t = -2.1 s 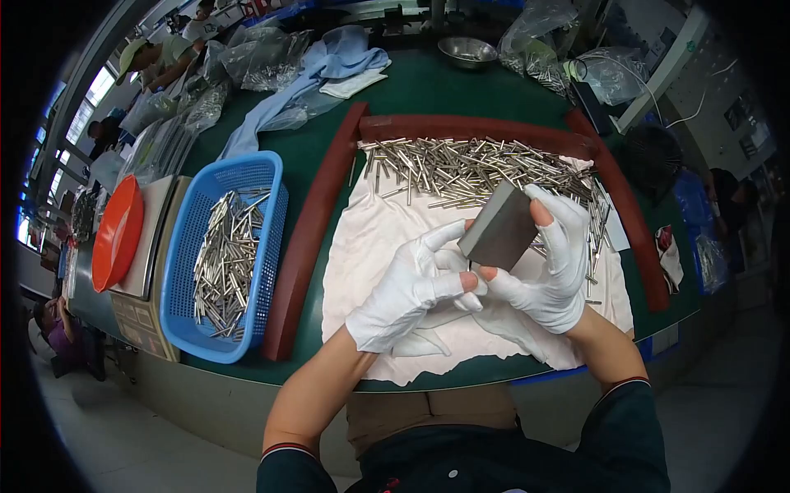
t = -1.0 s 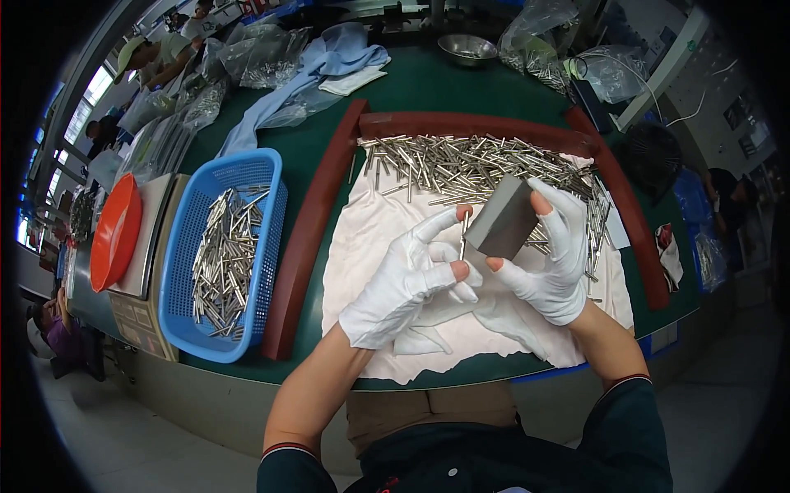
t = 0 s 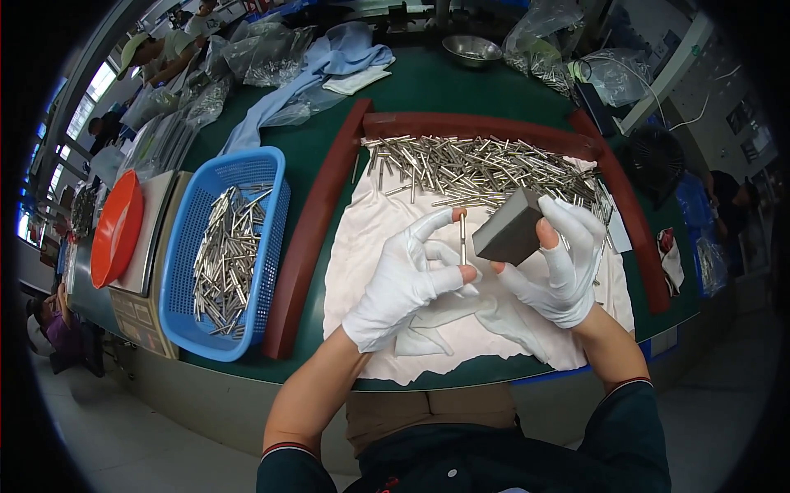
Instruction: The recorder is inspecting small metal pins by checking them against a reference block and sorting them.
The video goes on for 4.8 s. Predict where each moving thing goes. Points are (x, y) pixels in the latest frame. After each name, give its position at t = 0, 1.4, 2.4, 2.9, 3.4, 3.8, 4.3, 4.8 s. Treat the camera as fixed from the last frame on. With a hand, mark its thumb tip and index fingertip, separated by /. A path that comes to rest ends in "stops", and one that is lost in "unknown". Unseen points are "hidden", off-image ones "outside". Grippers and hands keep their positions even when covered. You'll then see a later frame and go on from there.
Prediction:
gray rectangular block: (509, 228) (500, 228) (495, 226) (492, 229) (488, 233) (508, 222) (487, 230) (496, 225)
small metal pin: (463, 239) (465, 243) (467, 250) (473, 270) (470, 257) (468, 247) (472, 271) (473, 263)
left hand: (471, 271)/(456, 218) (473, 280)/(460, 218) (475, 285)/(464, 223) (483, 287)/(472, 227) (484, 288)/(475, 226) (474, 283)/(463, 223) (484, 286)/(475, 228) (480, 287)/(467, 229)
right hand: (501, 258)/(527, 217) (492, 265)/(520, 216) (488, 268)/(519, 194) (486, 272)/(515, 198) (483, 275)/(513, 200) (495, 261)/(534, 191) (481, 272)/(510, 200) (488, 271)/(516, 198)

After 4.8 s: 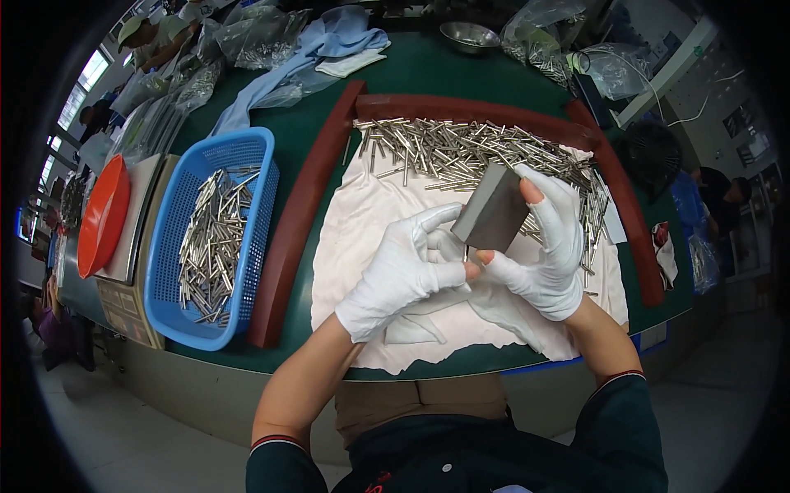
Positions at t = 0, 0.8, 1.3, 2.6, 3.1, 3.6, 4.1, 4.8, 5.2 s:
gray rectangular block: (491, 210) (485, 211) (485, 219) (513, 202) (495, 207) (493, 212) (514, 200) (497, 212) (498, 207)
small metal pin: (467, 249) (468, 255) hidden (461, 233) (461, 239) (459, 241) (457, 222) (458, 227) (460, 231)
left hand: (474, 274)/(460, 215) (477, 277)/(474, 220) (482, 277)/(477, 221) (464, 268)/(458, 209) (466, 265)/(460, 209) (468, 259)/(461, 210) (462, 255)/(451, 196) (467, 257)/(458, 203) (464, 258)/(455, 205)
right hand: (481, 257)/(514, 182) (484, 260)/(503, 177) (483, 259)/(502, 187) (499, 245)/(551, 168) (485, 253)/(520, 176) (483, 250)/(528, 178) (498, 238)/(549, 165) (490, 250)/(523, 171) (488, 252)/(521, 173)

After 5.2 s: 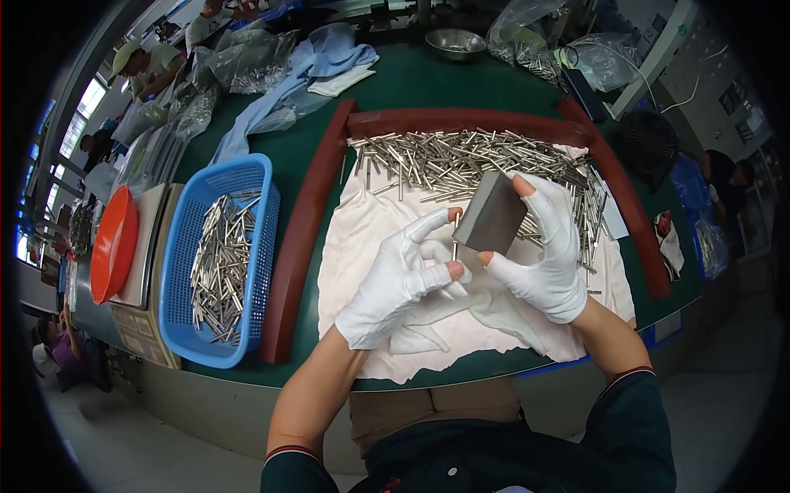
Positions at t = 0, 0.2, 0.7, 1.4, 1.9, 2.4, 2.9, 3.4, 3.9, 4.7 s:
gray rectangular block: (490, 214) (489, 218) (495, 217) (484, 225) (490, 223) (493, 219) (490, 218) (479, 224) stops
right hand: (485, 258)/(509, 178) (486, 259)/(508, 181) (491, 252)/(521, 182) (485, 255)/(498, 196) (487, 255)/(507, 199) (487, 250)/(504, 190) (487, 256)/(497, 188) (487, 262)/(490, 193) stops

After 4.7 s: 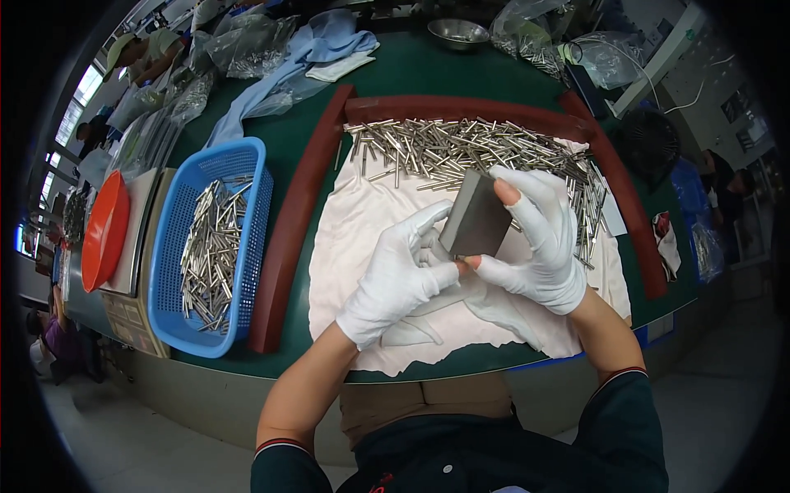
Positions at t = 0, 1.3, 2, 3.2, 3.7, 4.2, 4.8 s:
gray rectangular block: (476, 216) (492, 204) (508, 189) (496, 188) (514, 187) (547, 159) (540, 157)
small metal pin: hidden (449, 223) (443, 215) (335, 205) hidden hidden hidden
left hand: (461, 265)/(456, 205) (453, 258)/(441, 199) (450, 247)/(434, 195) (314, 185)/(315, 190) (183, 211)/(175, 198) (338, 169)/(338, 156) (392, 179)/(375, 178)
right hand: (481, 253)/(491, 178) (492, 242)/(504, 166) (504, 227)/(521, 154) (480, 217)/(514, 147) (490, 213)/(524, 145) (529, 189)/(569, 133) (525, 188)/(563, 130)

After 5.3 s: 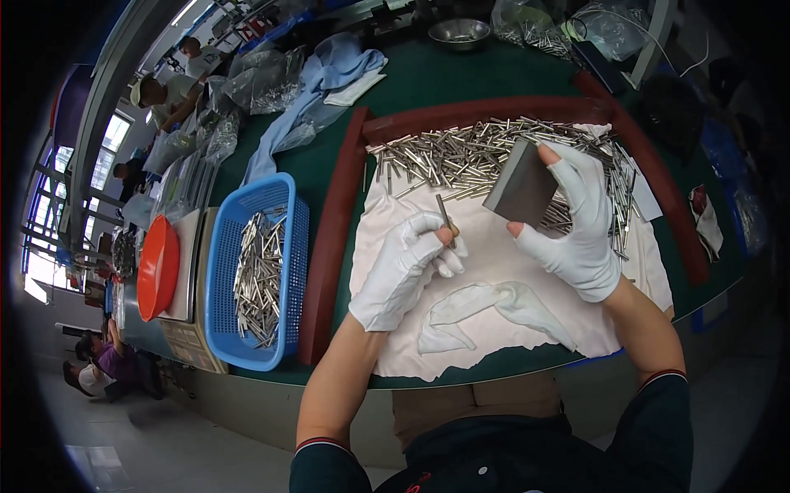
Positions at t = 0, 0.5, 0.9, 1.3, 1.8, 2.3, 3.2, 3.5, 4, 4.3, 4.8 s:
gray rectangular block: (521, 184) (502, 208) (497, 213) (496, 213) (496, 214) (500, 214) (496, 217) stops
small metal pin: (444, 216) (470, 232) (467, 237) (466, 240) (463, 246) (470, 249) (480, 259) (473, 253) stops
left hand: (447, 231)/(453, 233) (464, 248)/(473, 237) (461, 252)/(464, 208) (462, 256)/(466, 212) (468, 265)/(473, 212) (474, 272)/(473, 216) (490, 285)/(488, 226) (482, 280)/(482, 220) stops
right hand: (518, 223)/(538, 148) (502, 248)/(511, 166) (500, 249)/(504, 172) (499, 251)/(502, 174) (501, 254)/(505, 175) (501, 259)/(505, 176) (498, 265)/(507, 175) (498, 264)/(510, 174) (499, 264)/(509, 176) stops

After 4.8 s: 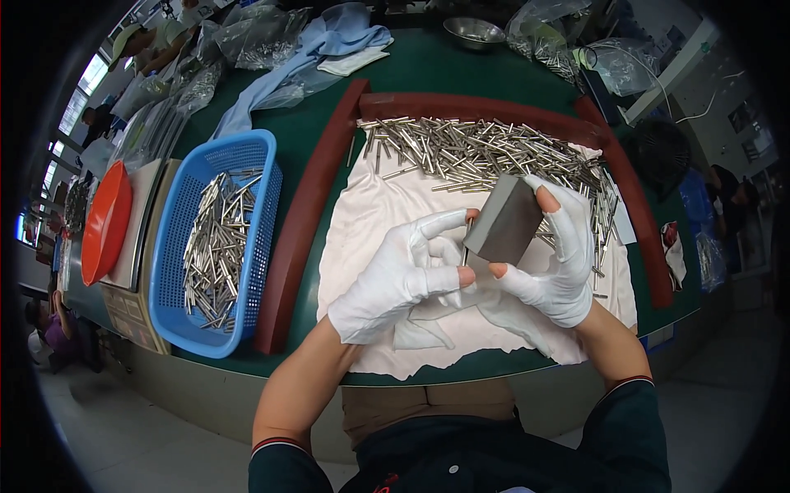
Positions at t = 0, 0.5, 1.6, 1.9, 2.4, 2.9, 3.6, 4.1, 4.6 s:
small metal pin: (467, 244) (465, 244) (473, 262) (469, 255) (470, 256) (469, 253) (468, 256) (460, 227) (462, 229)
left hand: (480, 280)/(476, 220) (477, 274)/(474, 220) (479, 281)/(467, 224) (478, 287)/(474, 226) (476, 283)/(473, 223) (478, 278)/(475, 217) (476, 280)/(473, 224) (468, 266)/(461, 202) (467, 264)/(462, 204)
right hand: (487, 264)/(527, 183) (485, 263)/(530, 183) (485, 266)/(530, 199) (487, 265)/(525, 183) (487, 265)/(521, 180) (489, 261)/(522, 177) (487, 261)/(513, 184) (497, 252)/(538, 175) (492, 256)/(531, 177)

